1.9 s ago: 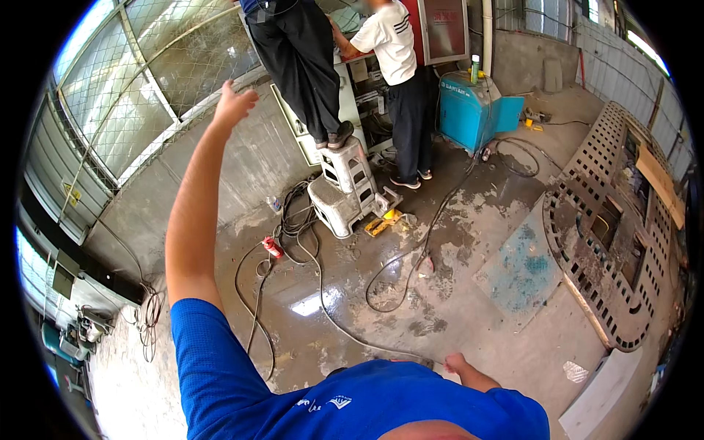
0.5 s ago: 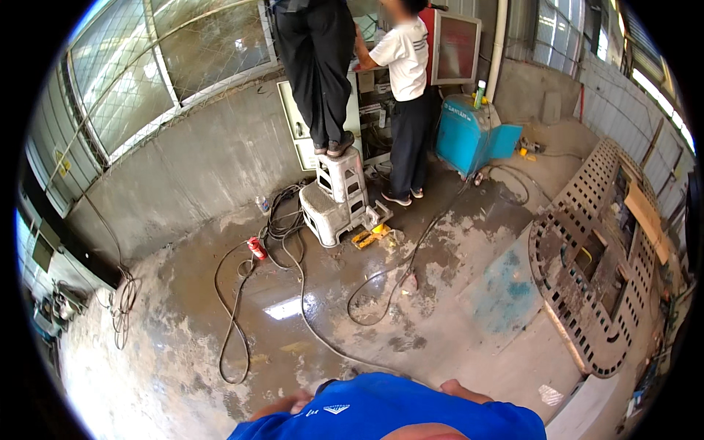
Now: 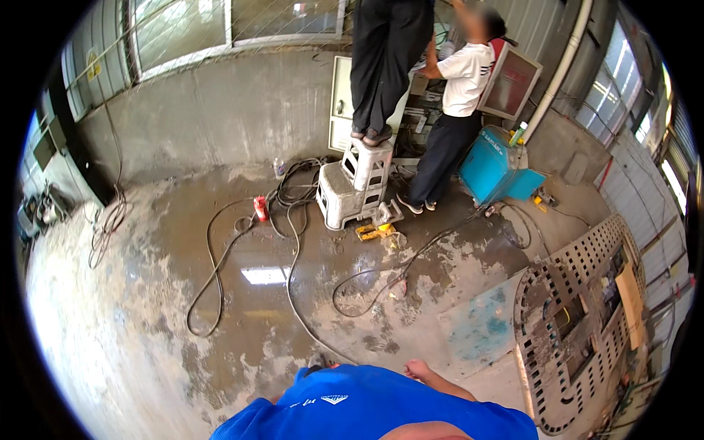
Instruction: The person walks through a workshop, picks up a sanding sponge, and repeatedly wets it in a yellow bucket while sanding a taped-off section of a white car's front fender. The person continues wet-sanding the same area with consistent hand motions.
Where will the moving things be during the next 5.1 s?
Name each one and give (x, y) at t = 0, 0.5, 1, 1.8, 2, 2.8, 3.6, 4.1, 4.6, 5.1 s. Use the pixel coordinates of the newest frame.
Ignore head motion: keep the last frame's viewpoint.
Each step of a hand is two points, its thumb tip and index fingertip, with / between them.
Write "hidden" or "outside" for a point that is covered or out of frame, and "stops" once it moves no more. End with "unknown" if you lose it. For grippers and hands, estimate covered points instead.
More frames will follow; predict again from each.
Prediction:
left hand: (291, 390)/(290, 393) (294, 396)/(293, 399) (277, 374)/(276, 377) (283, 364)/(282, 364) (286, 362)/(285, 362) (287, 361)/(284, 361) (306, 365)/(301, 365) (297, 351)/(294, 351) (250, 354)/(245, 358) (279, 364)/(276, 363)
right hand: (405, 363)/(404, 367) (402, 376)/(402, 377) (394, 381)/(393, 383) (387, 377)/(383, 381) (388, 379)/(385, 383) (390, 378)/(387, 382) (399, 394)/(395, 397) (391, 396)/(387, 399) (354, 399)/(351, 400) (343, 438)/(342, 437)

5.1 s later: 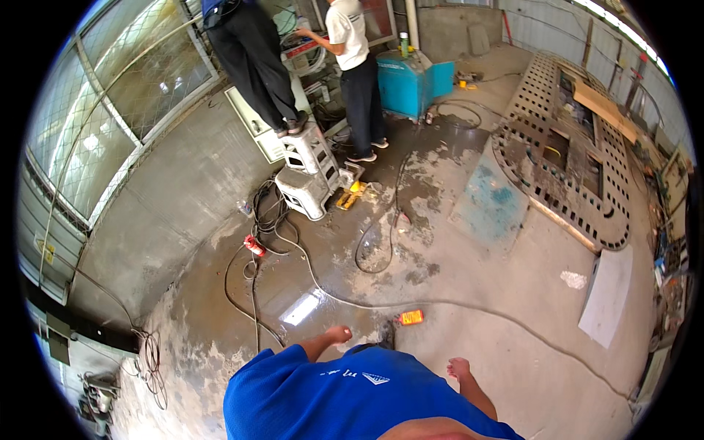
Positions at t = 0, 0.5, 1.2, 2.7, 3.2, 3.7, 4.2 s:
left hand: (352, 333)/(350, 336) (393, 363)/(389, 363) (474, 372)/(469, 371) unknown
right hand: (450, 359)/(449, 360) outside outside unknown

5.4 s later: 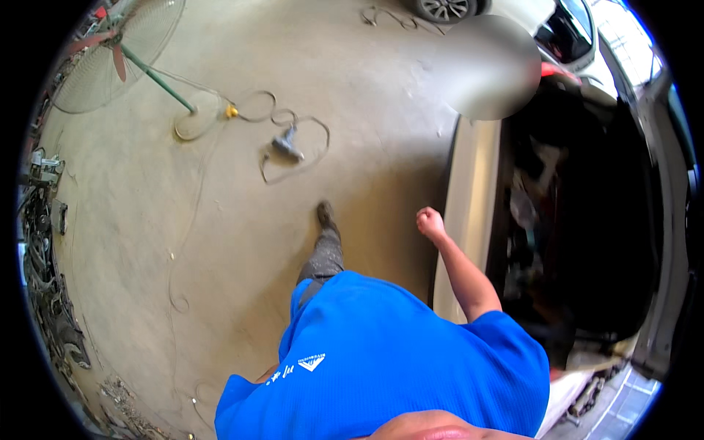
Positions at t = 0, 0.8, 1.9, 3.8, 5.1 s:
left hand: (289, 351)/(287, 352) (269, 98)/(267, 103) outside outside outside
right hand: (421, 217)/(416, 216) (392, 58)/(390, 61) outside outside outside

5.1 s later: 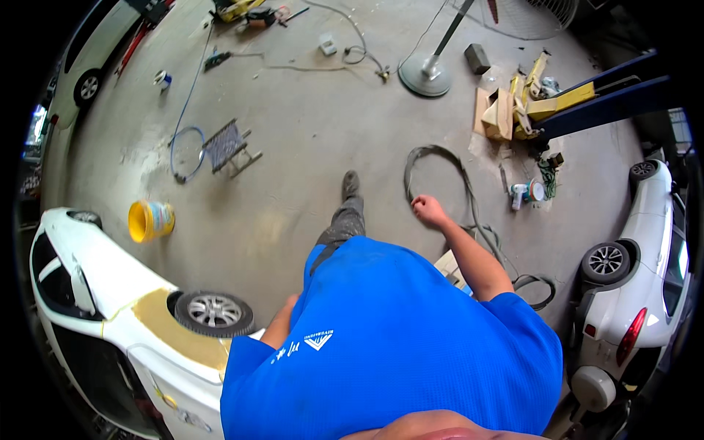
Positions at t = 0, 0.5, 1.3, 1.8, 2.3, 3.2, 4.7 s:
left hand: (305, 293)/(303, 293) (315, 106)/(315, 107) (340, 103)/(336, 105) (362, 118)/(357, 121) (363, 111)/(359, 114) (314, 187)/(316, 189) (262, 283)/(266, 281)
right hand: (419, 209)/(416, 211) (459, 212)/(458, 211) outside outside (514, 97)/(514, 98) (339, 53)/(339, 57) (178, 231)/(180, 232)

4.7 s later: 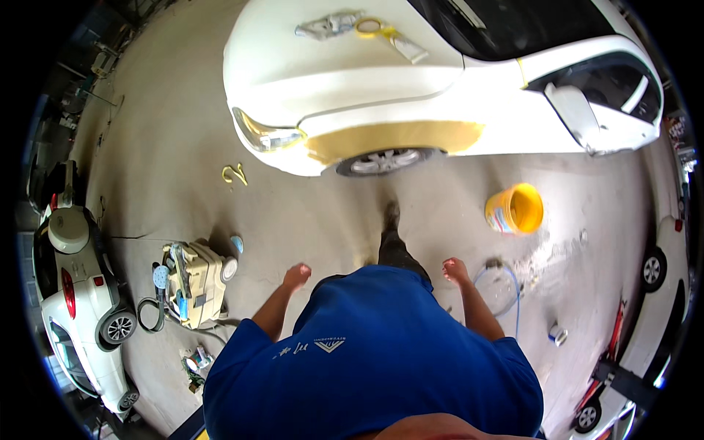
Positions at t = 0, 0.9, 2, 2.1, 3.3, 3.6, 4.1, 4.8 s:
roll of clear masking film with yellow tape edge: (405, 45) (421, 51) (360, 73) (331, 105) (309, 315) (284, 317) (211, 316) (180, 291)
yellow masking tape ring: (370, 27) (370, 27) (370, 27) (370, 27) (296, 195) (249, 206) (196, 220) (209, 266)
left hand: (309, 273)/(309, 273) (289, 245)/(291, 248) (283, 165)/(287, 167) (292, 121)/(299, 122) (293, 319)/(297, 322) (271, 323)/(273, 326) (198, 324)/(202, 324) (205, 322)/(208, 322)
right hand: (444, 263)/(442, 262) (409, 53)/(409, 35) (360, 55)/(360, 61) (330, 86)/(332, 92) (286, 190)/(289, 191) (320, 187)/(322, 188) (190, 223)/(192, 220) (199, 268)/(201, 263)

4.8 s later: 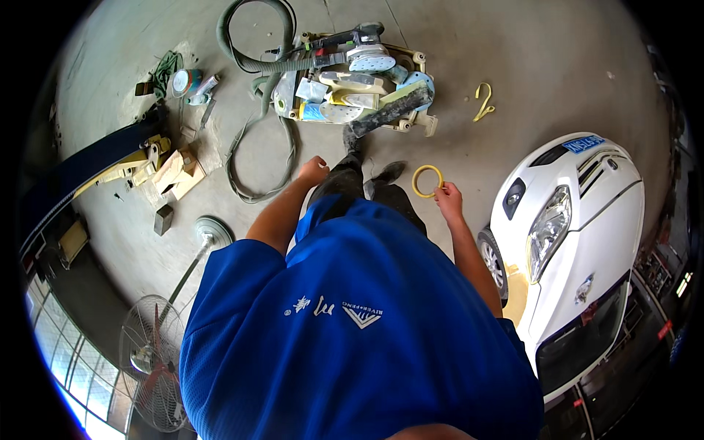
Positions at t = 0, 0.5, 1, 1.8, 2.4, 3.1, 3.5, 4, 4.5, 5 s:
yellow masking tape ring: (427, 180) (414, 151) (403, 128) stops
left hand: (327, 167)/(323, 164) (311, 163)/(310, 162) (305, 180)/(304, 179) (351, 171)/(351, 169) (397, 213)/(398, 209) (395, 281)/(395, 279) (392, 311)/(392, 309) (347, 315)/(347, 314) (309, 281)/(308, 276) (313, 299)/(312, 296)
right hand: (435, 187)/(438, 184) (422, 159)/(423, 159) (411, 200)/(410, 200) (285, 288)/(282, 286) (272, 255)/(273, 249) (262, 227)/(264, 222) (327, 206)/(330, 203) (416, 219)/(417, 218) (399, 100)/(400, 105) (374, 58)/(375, 63)

